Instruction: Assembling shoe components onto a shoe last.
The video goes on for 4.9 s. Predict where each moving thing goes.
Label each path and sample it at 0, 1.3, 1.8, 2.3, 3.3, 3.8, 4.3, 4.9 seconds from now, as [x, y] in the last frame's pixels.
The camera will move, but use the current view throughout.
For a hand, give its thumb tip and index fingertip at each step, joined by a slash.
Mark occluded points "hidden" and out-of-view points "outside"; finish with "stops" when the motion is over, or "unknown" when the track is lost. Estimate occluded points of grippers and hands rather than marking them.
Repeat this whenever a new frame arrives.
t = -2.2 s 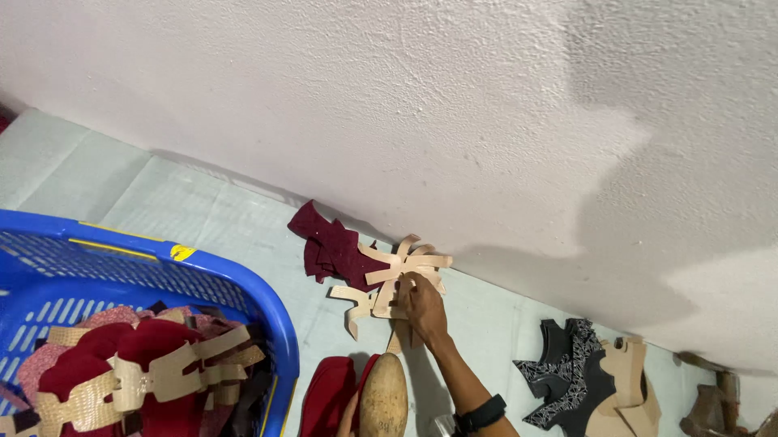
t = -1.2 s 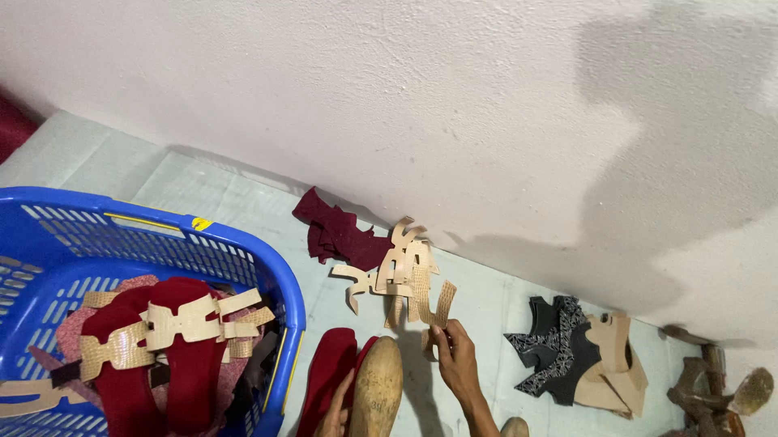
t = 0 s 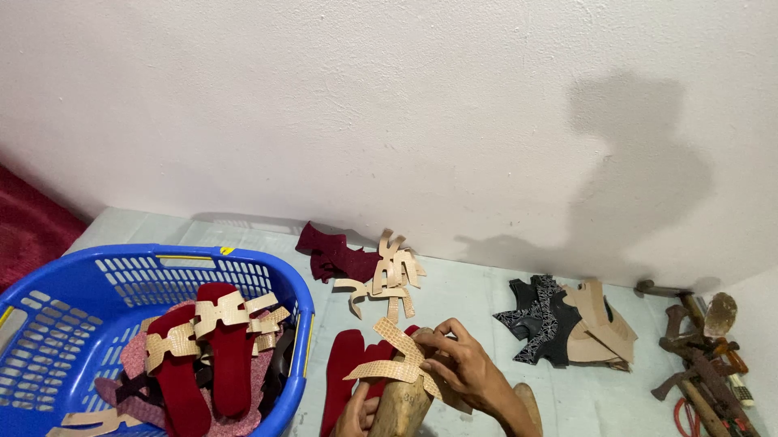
wooden shoe last: [401, 410] [438, 415] [450, 420] [460, 420] [499, 435] hidden hidden [488, 399]
beige textured sandal strap: [407, 362] [436, 381] [453, 391] [462, 394] [451, 432] outside [450, 428] [452, 407]
red insole: [407, 335] [445, 348] [461, 357] [467, 363] [481, 426] outside [476, 428] [473, 379]
right hand: [426, 363]/[419, 342] [456, 382]/[463, 311] [478, 397]/[470, 362] [491, 395]/[485, 360] [500, 430]/[483, 407] [498, 435]/[498, 425] [484, 430]/[478, 402] [495, 411]/[486, 368]

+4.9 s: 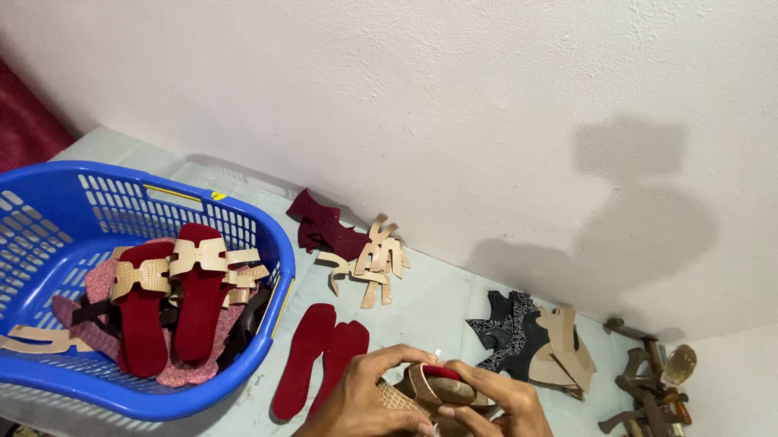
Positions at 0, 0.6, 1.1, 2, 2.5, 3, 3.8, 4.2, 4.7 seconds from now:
wooden shoe last: [450, 395] [441, 394] [431, 397] [424, 424] [424, 394] [427, 398] [413, 419] [402, 412] [413, 397]
beige textured sandal strap: [413, 396] [415, 388] [408, 385] outside outside [442, 428] [430, 402] [422, 429] outside
red insole: [440, 373] [434, 365] [435, 378] [423, 408] [427, 389] [424, 388] [395, 374] [407, 404] [423, 395]
black elastic band: hidden hidden hidden [410, 367] [426, 368] [421, 361] [425, 370] [427, 375] [423, 359]
left hand: [433, 425]/[431, 367] [433, 418]/[424, 366] [422, 415]/[423, 374] outside/[411, 414] outside/[426, 435] [421, 433]/[425, 420] [399, 415]/[373, 372] outside/[375, 397] outside
right hand: [454, 408]/[453, 365] [435, 403]/[439, 358] [418, 407]/[460, 329] [481, 436]/[482, 428] outside/[450, 436] [446, 428]/[455, 356] [465, 383]/[478, 334] [474, 401]/[472, 389] outside

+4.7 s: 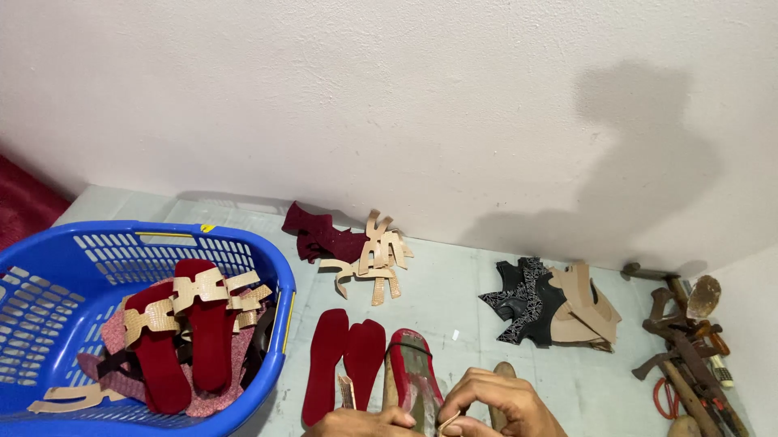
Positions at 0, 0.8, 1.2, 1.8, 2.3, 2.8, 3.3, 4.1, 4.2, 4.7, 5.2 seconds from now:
wooden shoe last: [406, 386] [409, 383] [410, 380] [423, 379] [471, 388] [481, 404] [500, 414] [496, 412] [495, 411] [499, 412] [440, 375]
beige textured sandal strap: [445, 426] [439, 413] [423, 384] [424, 358] [470, 385] [479, 398] [491, 407] [484, 407] [483, 406] [484, 407] [432, 379]
red insole: [416, 382] [407, 374] [407, 359] [420, 330] [456, 365] [460, 398] [506, 410] [505, 407] [505, 407] [506, 408] [429, 346]
left hand: outside/[411, 428] [401, 421]/[398, 425] [419, 399]/[390, 362] [437, 379]/[408, 315] [434, 422]/[420, 383] [426, 398]/[431, 391] [457, 425]/[446, 417] [450, 418]/[440, 411] [450, 417]/[442, 409] [448, 413]/[443, 398] [443, 401]/[426, 351]
right hand: [447, 424]/[452, 419] [450, 396]/[443, 341] [400, 412]/[454, 325] [410, 396]/[430, 329] [472, 401]/[484, 325] [482, 411]/[474, 350] [517, 400]/[500, 381] [500, 406]/[485, 379] [501, 412]/[486, 381] [504, 402]/[489, 378] [435, 406]/[442, 335]

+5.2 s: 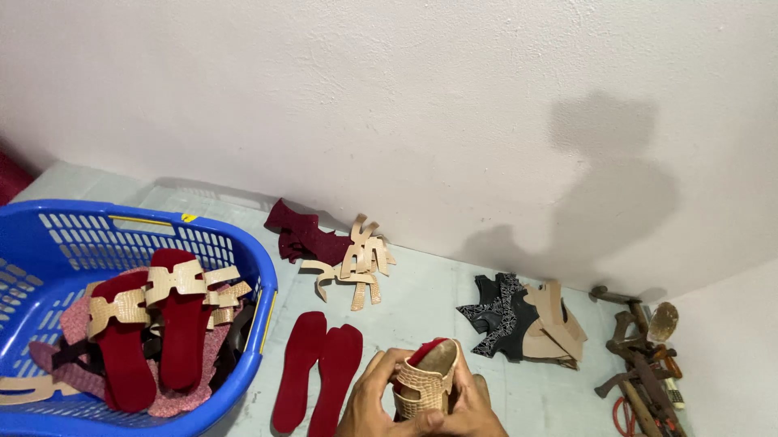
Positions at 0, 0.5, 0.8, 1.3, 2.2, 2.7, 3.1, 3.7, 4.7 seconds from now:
wooden shoe last: [432, 382] [393, 378] [365, 363] [356, 358] [362, 339] [349, 348] [359, 359] [362, 375] [496, 422]
beige textured sandal strap: [423, 386] [390, 355] [347, 321] [324, 313] [308, 336] [296, 330] [304, 324] [308, 328] [415, 381]
red insole: [422, 352] [364, 336] [351, 349] [331, 369] [364, 367] [353, 377] [355, 392] [326, 384] [420, 419]
black elastic band: hidden hidden hidden hidden [387, 349] [406, 371] [418, 385] hidden hidden
left hand: [436, 409]/[417, 357] [396, 368]/[398, 331] [347, 330]/[363, 311] [326, 317]/[343, 305] [308, 320]/[321, 320] [298, 316]/[309, 314] [312, 319]/[326, 315] [310, 320]/[312, 310] [428, 377]/[422, 373]
right hand: [424, 413]/[434, 342] [384, 392]/[420, 314] [391, 383]/[401, 334] [373, 410]/[389, 354] [413, 354]/[404, 343] [436, 362]/[438, 348] [436, 354]/[440, 345] [373, 429]/[402, 378] outside

